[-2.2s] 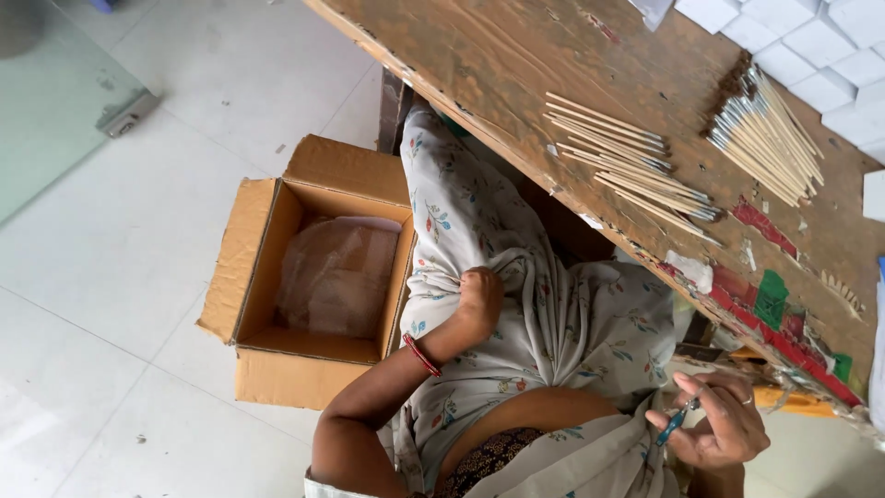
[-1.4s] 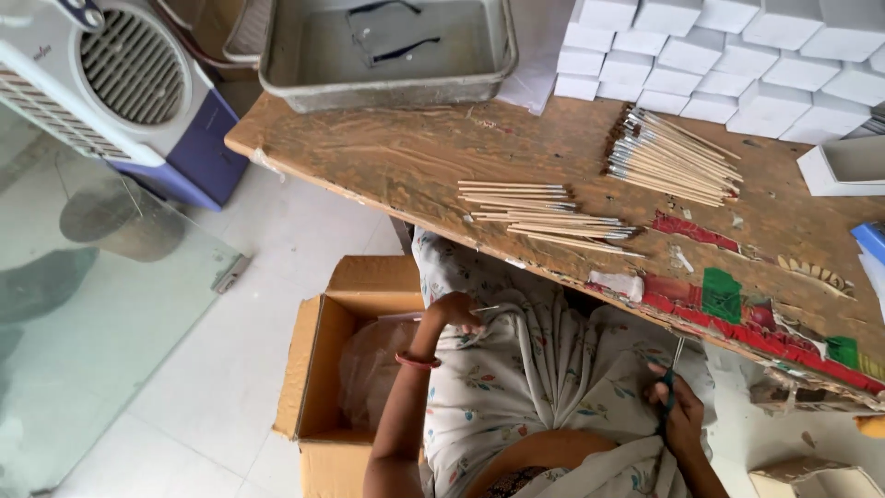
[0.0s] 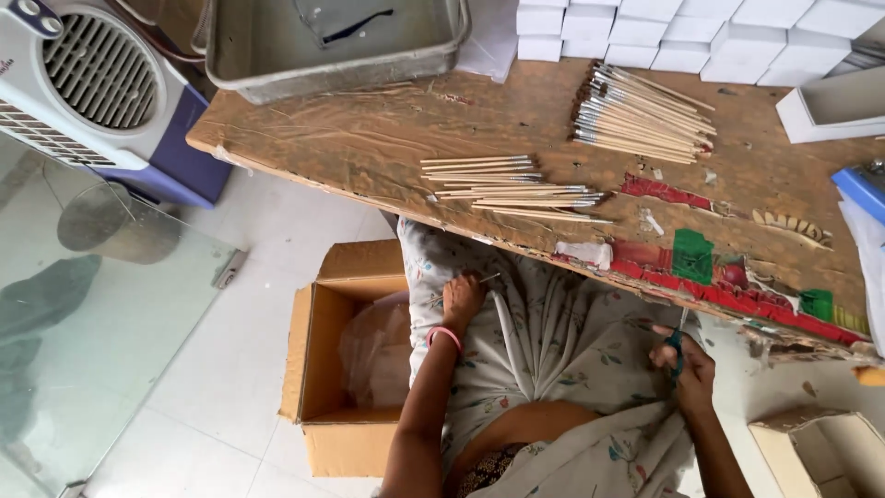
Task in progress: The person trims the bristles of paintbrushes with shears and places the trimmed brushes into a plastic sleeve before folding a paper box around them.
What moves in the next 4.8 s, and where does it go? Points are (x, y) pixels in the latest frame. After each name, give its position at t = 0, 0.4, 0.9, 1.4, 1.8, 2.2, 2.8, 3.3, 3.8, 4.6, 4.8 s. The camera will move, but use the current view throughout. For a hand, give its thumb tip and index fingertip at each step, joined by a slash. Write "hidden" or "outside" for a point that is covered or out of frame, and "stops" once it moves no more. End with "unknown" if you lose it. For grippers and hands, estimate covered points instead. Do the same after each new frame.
teal-handled scissors: (675, 346) (647, 322) (615, 331) (598, 322) (613, 319) (621, 322) (617, 312) (618, 317) (617, 313) (600, 303) (604, 302)
single paintbrush: (484, 279) (479, 264) (494, 282) (509, 288) (524, 293) (537, 298) (547, 305) (547, 308) (533, 301) (500, 295) (500, 280)
left hand: (485, 282)/(476, 282) (479, 276)/(472, 277) (487, 283)/(484, 280) (516, 307)/(514, 306) (534, 298)/(534, 291) (527, 301)/(526, 297) (538, 311)/(539, 306) (534, 310)/(537, 305) (523, 306)/(524, 303) (487, 298)/(485, 298) (485, 292)/(482, 291)
right hand: (652, 350)/(648, 331) (637, 332)/(636, 316) (616, 345)/(615, 319) (602, 341)/(599, 318) (614, 333)/(611, 310) (620, 331)/(614, 310) (615, 323)/(612, 301) (616, 329)/(611, 307) (617, 327)/(611, 306) (593, 318)/(595, 297) (598, 326)/(601, 307)

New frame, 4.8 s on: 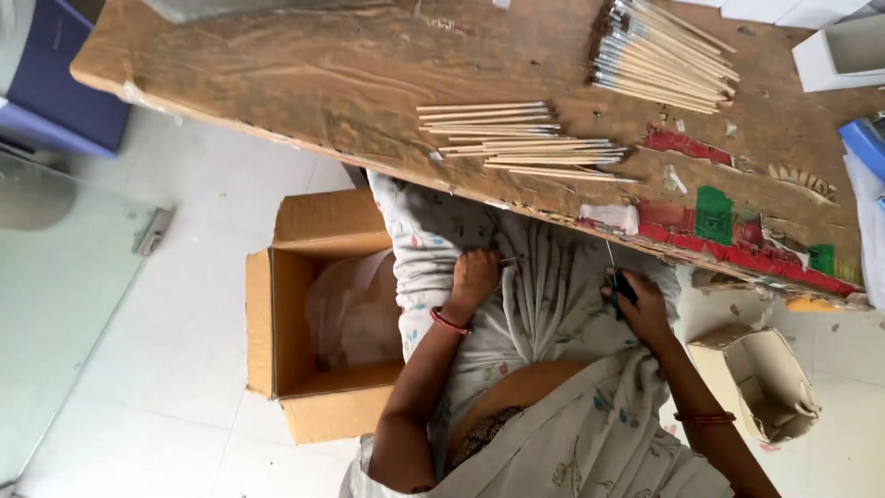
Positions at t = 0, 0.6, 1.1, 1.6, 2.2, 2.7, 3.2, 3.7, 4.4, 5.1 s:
teal-handled scissors: (617, 279) (612, 308) (617, 344) (622, 338) (604, 341) (606, 344) (605, 348) (636, 332) (687, 307) (712, 184)
single paintbrush: (505, 260) (448, 254) (597, 283) (600, 281) (610, 289) (604, 292) (602, 295) hidden hidden hidden
bunch of wooden paintbrushes: (519, 141) (519, 141) (519, 141) (519, 141) (519, 141) (519, 141) (519, 141) (519, 141) (497, 137) (486, 129)
left hand: (489, 274)/(486, 272) (479, 262)/(467, 262) (591, 293)/(614, 271) (604, 286)/(615, 265) (622, 294)/(635, 286) (634, 303)/(649, 292) (634, 307)/(650, 295) (592, 236)/(609, 202) (485, 151)/(483, 114) (476, 133)/(474, 119)
right hand: (611, 304)/(614, 284) (621, 323)/(626, 296) (631, 353)/(645, 320) (662, 361)/(669, 319) (662, 367)/(666, 321) (662, 367)/(669, 322) (659, 368)/(666, 322) (683, 358)/(696, 323) (744, 336)/(782, 323) (776, 210)/(759, 205)

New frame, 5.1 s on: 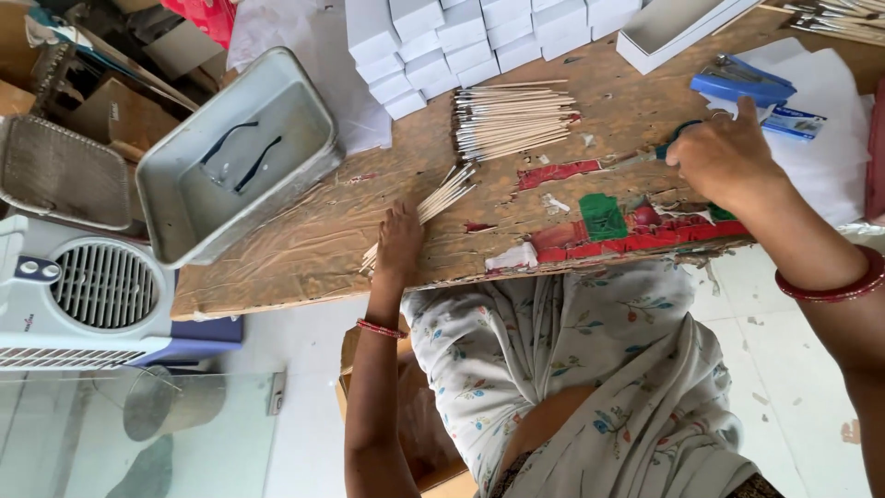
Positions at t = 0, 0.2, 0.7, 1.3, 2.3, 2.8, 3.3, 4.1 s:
teal-handled scissors: (658, 152) (648, 148) (694, 166) stops
bunch of wooden paintbrushes: (426, 210) (423, 178) (487, 187) (491, 168) (525, 180) stops
open white paper box: (680, 25) (680, 25) (680, 25) (680, 25) outside hidden hidden hidden
bubble wrap sheet: (419, 408) (419, 408) (419, 408) (419, 408) (419, 408) (419, 408) (419, 408) (449, 367)
left hand: (414, 219)/(408, 210) (410, 235)/(398, 194) (502, 205)/(505, 199) (520, 221)/(515, 208) (543, 209)/(531, 184) (509, 198)/(499, 174) (364, 365)/(358, 361) (472, 357)/(464, 347)
right hand: (683, 164)/(668, 166) (642, 175)/(638, 154) (500, 221)/(496, 155) (528, 159)/(517, 154) outside unknown

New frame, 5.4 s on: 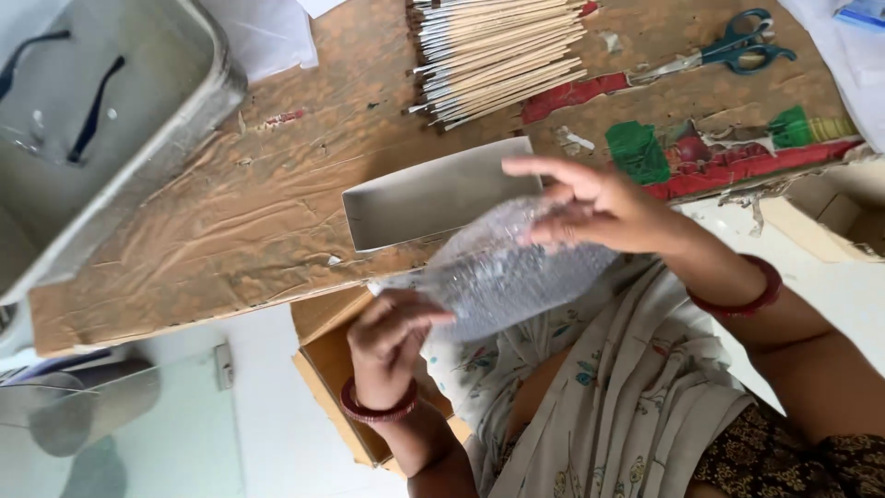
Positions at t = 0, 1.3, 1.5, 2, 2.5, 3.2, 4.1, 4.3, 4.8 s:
open white paper box: (440, 194) (511, 193) (513, 185) (576, 205) (613, 204) (614, 191) (568, 215) (576, 211) (546, 191)
bubble wrap sheet: (509, 270) (528, 210) (512, 204) (585, 216) (615, 213) (613, 202) (564, 228) (581, 224) (548, 195)
white tissue paper sheet: hidden hidden hidden hidden hidden (878, 63) (799, 90) (616, 145) (548, 192)
blue stapler: outside outside outside outside outside outside (713, 73) (788, 49) (788, 49)
small blue staple box: (860, 14) (860, 14) (860, 14) (860, 14) (860, 14) (860, 14) (786, 71) (852, 50) (852, 50)
left hand: (436, 318)/(448, 317) (454, 212)/(458, 198) (476, 206)/(458, 206) (536, 231)/(517, 189) (585, 221)/(567, 189) (588, 233)/(562, 186) (537, 247)/(513, 213) (556, 226)/(531, 186) (495, 207)/(477, 201)
right hand: (534, 231)/(507, 172) (553, 147)/(561, 123) (528, 202)/(529, 177) (594, 206)/(576, 170) (883, 110)/(878, 109) (875, 42)/(877, 35) (789, 109)/(788, 102) (673, 150)/(667, 143) (600, 236)/(598, 211)

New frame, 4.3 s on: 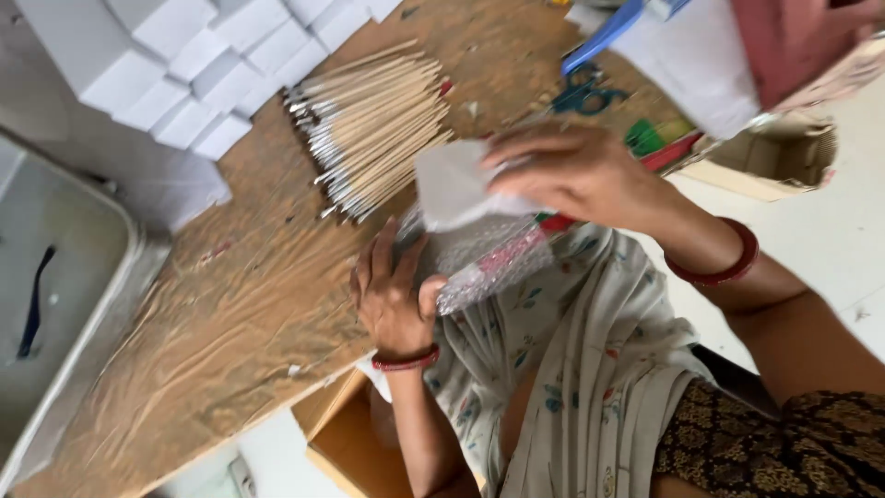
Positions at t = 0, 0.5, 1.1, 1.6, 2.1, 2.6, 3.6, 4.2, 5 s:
bunch of wooden paintbrushes: (384, 159) (384, 159) (384, 159) (407, 119) (470, 50) (429, 158) (497, 201) stops
open white paper box: (463, 249) (439, 235) (461, 218) (470, 215) (475, 209) (468, 230) (488, 217) (485, 220) (433, 224)
bubble wrap sheet: (477, 256) (446, 235) (468, 225) (477, 219) (479, 212) (496, 237) (488, 227) (492, 226) (428, 219)
white tissue paper sheet: (467, 184) (442, 235) (475, 227) (485, 204) (485, 204) (475, 227) hidden hidden hidden
white tissue paper sheet: hidden hidden hidden hidden hidden hidden hidden (703, 16) (419, 232)
left hand: (448, 272)/(420, 239) (401, 264)/(383, 266) (507, 270)/(455, 233) (491, 251)/(452, 231) (492, 254)/(445, 220) (453, 269)/(418, 214) (505, 270)/(474, 231) (464, 251)/(444, 219) (488, 275)/(423, 229)
right hand: (519, 170)/(507, 169) (499, 259)/(493, 234) (464, 207)/(427, 200) (402, 148)/(358, 108) (461, 106)/(452, 71) (469, 211)/(448, 174) (684, 108)/(659, 118) (703, 13)/(703, 9) (441, 256)/(423, 241)

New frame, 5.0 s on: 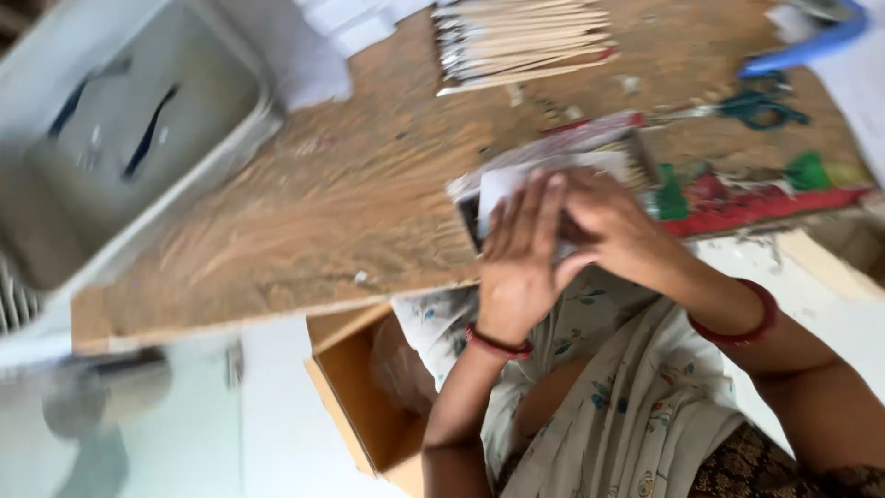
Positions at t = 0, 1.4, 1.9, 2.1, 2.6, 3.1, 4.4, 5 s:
bunch of wooden paintbrushes: (523, 39) (535, 31) outside (828, 116) (496, 204) (366, 216) (577, 195) (592, 196)
open white paper box: (553, 187) (587, 175) (591, 170) (596, 175) (578, 196) (572, 194) (577, 197) (581, 199)
bubble wrap sheet: (550, 180) (589, 185) (597, 181) (600, 186) (584, 200) (568, 195) (576, 208) (584, 205)
white tissue paper sheet: (542, 187) (604, 174) (610, 167) (616, 167) (599, 172) (550, 202) hidden hidden
left hand: (598, 255)/(548, 185) (569, 214)/(593, 192) (569, 202)/(599, 185) (584, 206)/(610, 181) (589, 186)/(569, 181) (430, 222)/(417, 217) (555, 230)/(564, 166) (553, 226)/(542, 177)
right hand: (546, 220)/(541, 197) (538, 71)/outside (627, 27)/outside (742, 141)/(760, 124) (570, 229)/(568, 197) (576, 236)/(583, 208) (601, 209)/(610, 154) (864, 120)/(849, 115)

